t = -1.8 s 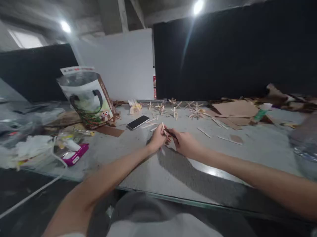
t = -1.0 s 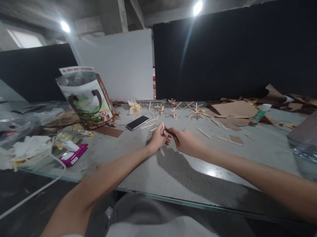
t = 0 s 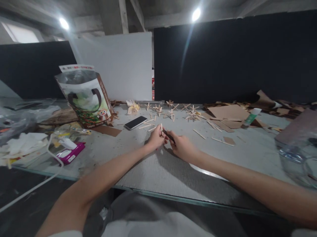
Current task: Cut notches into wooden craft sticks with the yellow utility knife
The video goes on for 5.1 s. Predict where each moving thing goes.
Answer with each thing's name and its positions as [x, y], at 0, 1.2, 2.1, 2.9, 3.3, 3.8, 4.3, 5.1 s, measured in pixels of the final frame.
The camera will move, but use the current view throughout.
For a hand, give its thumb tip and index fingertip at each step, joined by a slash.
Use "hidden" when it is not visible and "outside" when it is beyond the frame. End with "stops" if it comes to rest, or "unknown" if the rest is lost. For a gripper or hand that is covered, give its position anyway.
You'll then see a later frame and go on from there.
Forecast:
left hand: [167, 137]/[165, 132] [166, 136]/[164, 132] [165, 137]/[163, 131] [166, 136]/[164, 132] [165, 136]/[163, 131] [166, 136]/[163, 132] [168, 134]/[168, 130] [161, 132]/[165, 130]
right hand: [172, 144]/[166, 136] [169, 141]/[166, 134] [169, 151]/[163, 133] [170, 140]/[165, 134] [168, 148]/[163, 133] [170, 149]/[164, 133] [174, 147]/[168, 133] [173, 140]/[172, 132]

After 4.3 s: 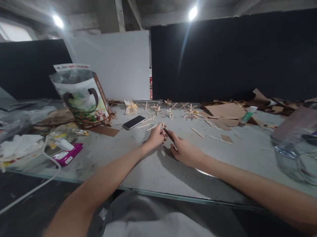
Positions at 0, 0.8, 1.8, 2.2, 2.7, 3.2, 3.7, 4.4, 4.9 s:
yellow and black utility knife: [170, 136] [172, 135] [180, 125] [179, 127] [178, 127] [176, 128] [174, 131] stops
wooden craft stick: [163, 126] [165, 125] [168, 127] [169, 130] [168, 128] [163, 123] [160, 121] stops
left hand: [166, 133]/[166, 129] [160, 131]/[163, 129] [163, 127]/[164, 128] [170, 128]/[170, 131] [173, 127]/[170, 133] [169, 127]/[165, 124] [167, 127]/[160, 113] [167, 127]/[162, 115] [168, 127]/[161, 116]
right hand: [172, 146]/[166, 132] [171, 139]/[170, 130] [176, 129]/[178, 133] [174, 131]/[180, 138] [174, 132]/[180, 139] [174, 131]/[173, 130] [174, 134]/[171, 131] [174, 134]/[171, 129] [174, 134]/[171, 126]

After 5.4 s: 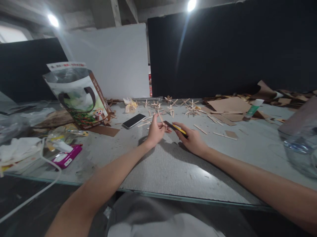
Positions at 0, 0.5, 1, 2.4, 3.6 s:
yellow and black utility knife: [176, 129] [175, 132] [170, 131] stops
left hand: [169, 125]/[162, 114] [166, 126]/[165, 119] [166, 132]/[164, 125] stops
right hand: [176, 132]/[171, 124] [176, 135]/[169, 124] [174, 136]/[166, 129] [173, 134]/[166, 134] [171, 138]/[163, 134]

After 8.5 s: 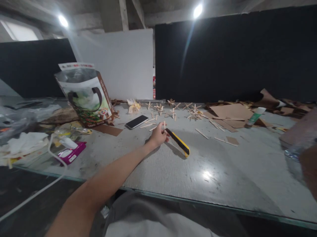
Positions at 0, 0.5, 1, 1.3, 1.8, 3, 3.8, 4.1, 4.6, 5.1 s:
yellow and black utility knife: [178, 142] [179, 141] [179, 143] [176, 138] [176, 137] [174, 137] [176, 138] [176, 134] stops

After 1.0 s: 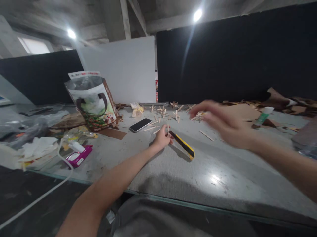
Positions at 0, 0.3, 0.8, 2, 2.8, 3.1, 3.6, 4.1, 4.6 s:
yellow and black utility knife: [183, 145] [180, 140] [180, 139] [177, 139] [180, 141] [179, 136] stops
right hand: [194, 122]/[188, 117] [176, 143]/[175, 136] [179, 144]/[173, 134] [177, 145]/[171, 135] [179, 145]/[173, 133] [179, 141]/[173, 131] [180, 140]/[174, 131] [180, 142]/[174, 132] [180, 143]/[174, 132]

